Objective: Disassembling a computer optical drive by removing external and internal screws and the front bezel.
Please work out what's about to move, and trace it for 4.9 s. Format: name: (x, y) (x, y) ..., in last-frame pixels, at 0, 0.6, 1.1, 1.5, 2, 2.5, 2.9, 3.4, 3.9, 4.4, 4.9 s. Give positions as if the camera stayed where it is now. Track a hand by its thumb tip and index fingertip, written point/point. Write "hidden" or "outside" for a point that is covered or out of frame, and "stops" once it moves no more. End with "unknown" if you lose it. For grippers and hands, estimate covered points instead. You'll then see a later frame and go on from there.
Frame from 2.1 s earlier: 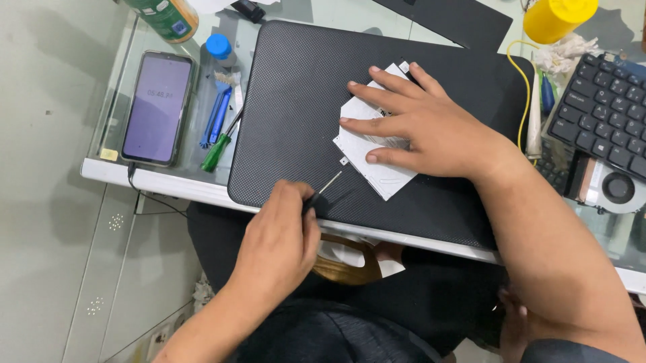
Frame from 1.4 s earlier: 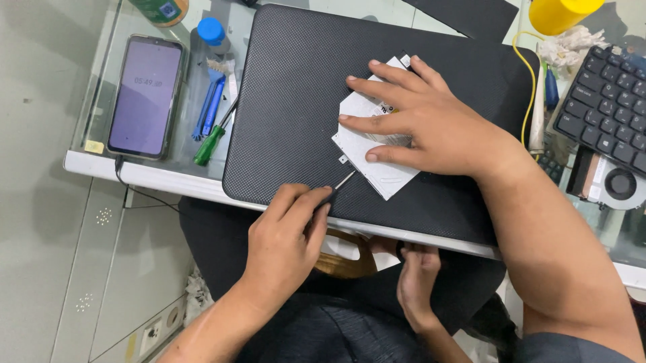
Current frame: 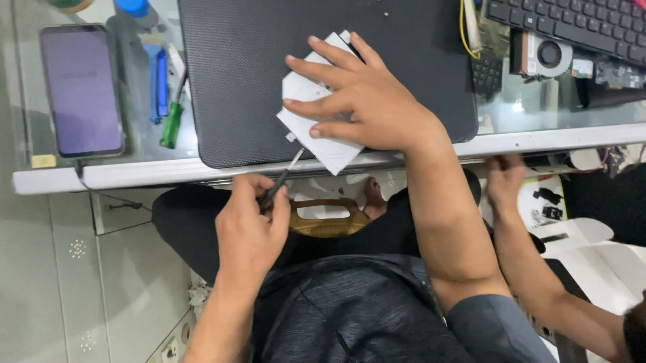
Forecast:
silver laptop optical drive: (327, 104) (337, 112) (339, 113) (340, 113) (341, 97) (348, 83) (350, 89) (350, 89) (350, 89) (346, 82) (354, 99)
black precision screwdriver with yellow cap: (277, 187) (281, 184) (284, 181) (287, 176) (286, 161) (279, 148) (314, 144) outside outside (243, 116) (284, 131)
small metal mounting bracket: (291, 136) (295, 143) (296, 141) (296, 139) (294, 121) (293, 105) (305, 106) stops
left hand: (281, 194)/(268, 189) (281, 187)/(275, 190) (284, 184)/(270, 194) (285, 179)/(271, 191) (290, 162)/(274, 178) (296, 154)/(273, 156) (310, 151)/(301, 146) outside/(366, 12) outside (251, 118)/(250, 121) (296, 128)/(293, 116)
right hand: (309, 130)/(288, 112) (316, 138)/(296, 119) (317, 137)/(298, 119) (318, 136)/(298, 118) (318, 119)/(296, 97) (333, 132)/(316, 92) (398, 137)/(387, 112) (369, 220)/(350, 213) (411, 183)/(398, 174) (360, 123)/(350, 83) (325, 172)/(316, 117)

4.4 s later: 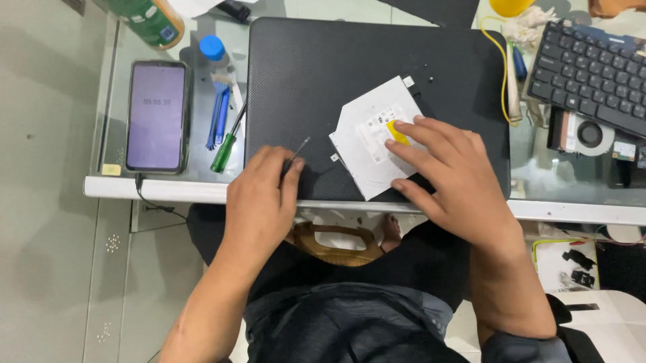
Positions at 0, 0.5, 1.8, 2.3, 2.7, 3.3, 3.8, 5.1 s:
silver laptop optical drive: (384, 137) (389, 152) (389, 133) stops
black precision screwdriver with yellow cap: (290, 161) (322, 177) (304, 173) (314, 175) (315, 174) (313, 182) (315, 180) (320, 175)
left hand: (296, 164)/(294, 165) (334, 176)/(332, 164) (306, 182)/(299, 169) (314, 181)/(316, 169) (314, 181)/(319, 169) (317, 190)/(305, 181) (322, 185)/(304, 187) (320, 174)/(304, 187)
right hand: (394, 181)/(389, 145) (354, 218)/(353, 169) (354, 200)/(360, 141) (350, 200)/(354, 144) (352, 201)/(353, 146) stops

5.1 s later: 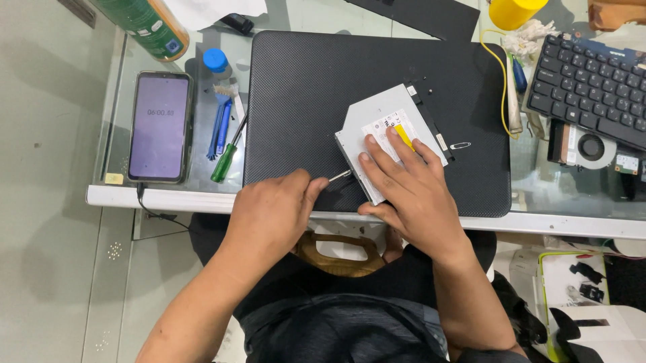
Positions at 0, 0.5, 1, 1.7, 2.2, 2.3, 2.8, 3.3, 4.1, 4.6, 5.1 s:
silver laptop optical drive: (391, 142) (391, 142) (391, 143) (400, 135) (386, 140) (383, 143) (375, 152) (374, 152) (373, 146) (381, 150) (381, 150)
black precision screwdriver with yellow cap: (319, 185) (320, 183) (321, 183) (335, 165) (315, 118) (357, 87) (418, 69) (460, 92) (453, 97) (449, 95) (446, 94)
metal safety pin: (460, 145) (460, 145) (460, 145) (460, 145) (460, 145) (460, 145) (460, 145) (460, 145) (424, 110) (394, 82) (408, 73)
small metal mounting bracket: (348, 173) (348, 173) (348, 173) (358, 151) hidden hidden hidden hidden (426, 83) stops
left hand: (319, 184)/(302, 197) (321, 182)/(305, 194) (324, 182)/(304, 197) (359, 161)/(359, 153) (345, 112)/(350, 103) (378, 90)/(383, 88) (415, 77)/(408, 75) (460, 93)/(461, 89) (465, 127)/(463, 134) (384, 81)/(394, 78) (402, 78)/(414, 48)
right hand: (354, 213)/(354, 156) (353, 212)/(355, 154) (353, 213)/(353, 156) (358, 200)/(372, 140) (345, 213)/(351, 155) (346, 214)/(349, 158) (347, 213)/(351, 167) (351, 215)/(354, 176) (347, 215)/(355, 183) (411, 74)/(406, 62) (413, 87)/(411, 82)

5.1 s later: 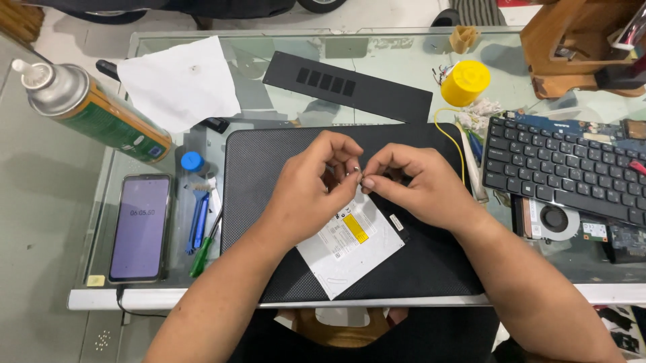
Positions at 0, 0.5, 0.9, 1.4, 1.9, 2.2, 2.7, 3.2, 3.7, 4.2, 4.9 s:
silver laptop optical drive: (347, 237) (347, 237) (347, 237) (347, 237) (347, 237) (347, 237) (347, 237) (342, 238) (348, 218) (357, 209) (369, 215)
metal safety pin: (357, 173) (364, 171) (368, 166) (370, 166) (372, 166) (367, 166) (296, 220) (318, 218) (295, 247) (296, 227) (328, 204)
left hand: (352, 179)/(358, 154) (356, 177)/(358, 149) (357, 173)/(360, 165) (360, 176)/(365, 168) (359, 173)/(362, 162) (367, 170)/(366, 161) (286, 208)/(298, 204) (307, 210)/(319, 210) (283, 235)/(296, 237) (289, 221)/(300, 217) (322, 202)/(321, 197)
right hand: (366, 182)/(363, 178) (373, 171)/(368, 168) (380, 161)/(373, 162) (379, 165)/(379, 161) (380, 164)/(381, 158) (373, 171)/(371, 165) (391, 184)/(385, 178) (391, 290)/(400, 251) (374, 245)/(368, 211) (374, 227)/(350, 190) (382, 228)/(367, 198)

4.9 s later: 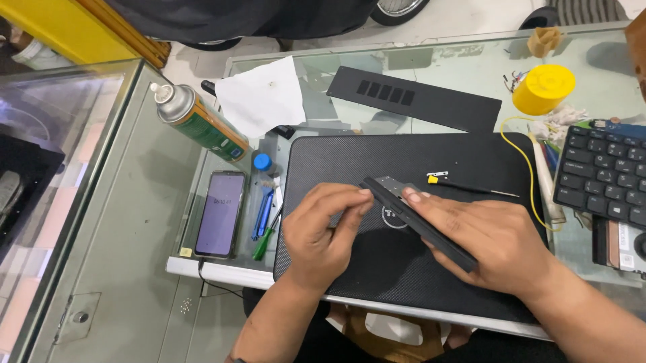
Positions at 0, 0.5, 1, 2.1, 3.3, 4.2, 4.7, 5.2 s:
silver laptop optical drive: (416, 220) (414, 223) (414, 224) (411, 217) (415, 213) (449, 204) (461, 198) (463, 189)
metal safety pin: (371, 203) (369, 202) (370, 204) hidden (376, 193) (394, 184) (364, 177) (340, 171)
left hand: (367, 201)/(366, 197) (363, 197)/(368, 199) (365, 200)/(370, 202) (379, 204)/(384, 186) (385, 203)/(386, 193) (405, 193)/(412, 197) (419, 189)/(421, 195) (340, 172)/(340, 175)
right hand: (428, 234)/(412, 201) (425, 240)/(408, 206) (425, 242)/(409, 207) (426, 236)/(413, 202) (429, 232)/(417, 199) (458, 215)/(445, 196) (470, 213)/(472, 199) (473, 188)/(476, 188)

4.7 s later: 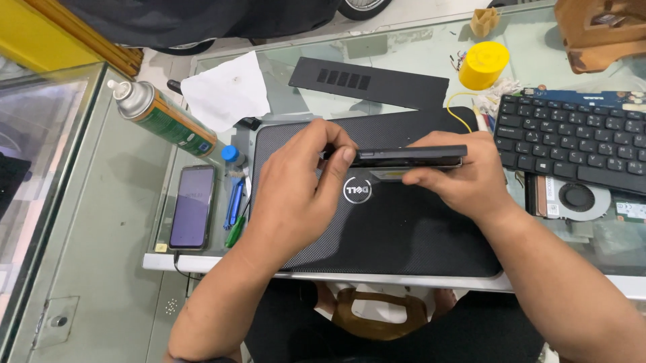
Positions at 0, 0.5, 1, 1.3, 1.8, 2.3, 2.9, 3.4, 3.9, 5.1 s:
silver laptop optical drive: (399, 161) (405, 157) (400, 165) (359, 221) (341, 200) (362, 178) (368, 167) (350, 173) (344, 194) (353, 225)
metal safety pin: (323, 157) (303, 155) (315, 168) stops
left hand: (344, 147)/(348, 154) (293, 150)/(293, 153) (291, 162)/(314, 169) (311, 225)/(328, 219) (291, 259)/(292, 220) (307, 259)/(319, 228) (306, 273)/(321, 249) (268, 249)/(273, 237) (237, 181)/(244, 170) (259, 224)/(268, 218)
right hand: (402, 171)/(405, 160) (410, 153)/(415, 153) (403, 166)/(404, 160) (355, 245)/(342, 232) (426, 185)/(416, 131) (392, 152)/(401, 134) (392, 125)/(401, 92) (410, 128)/(422, 108) (422, 205)/(439, 153) (422, 267)/(427, 224)

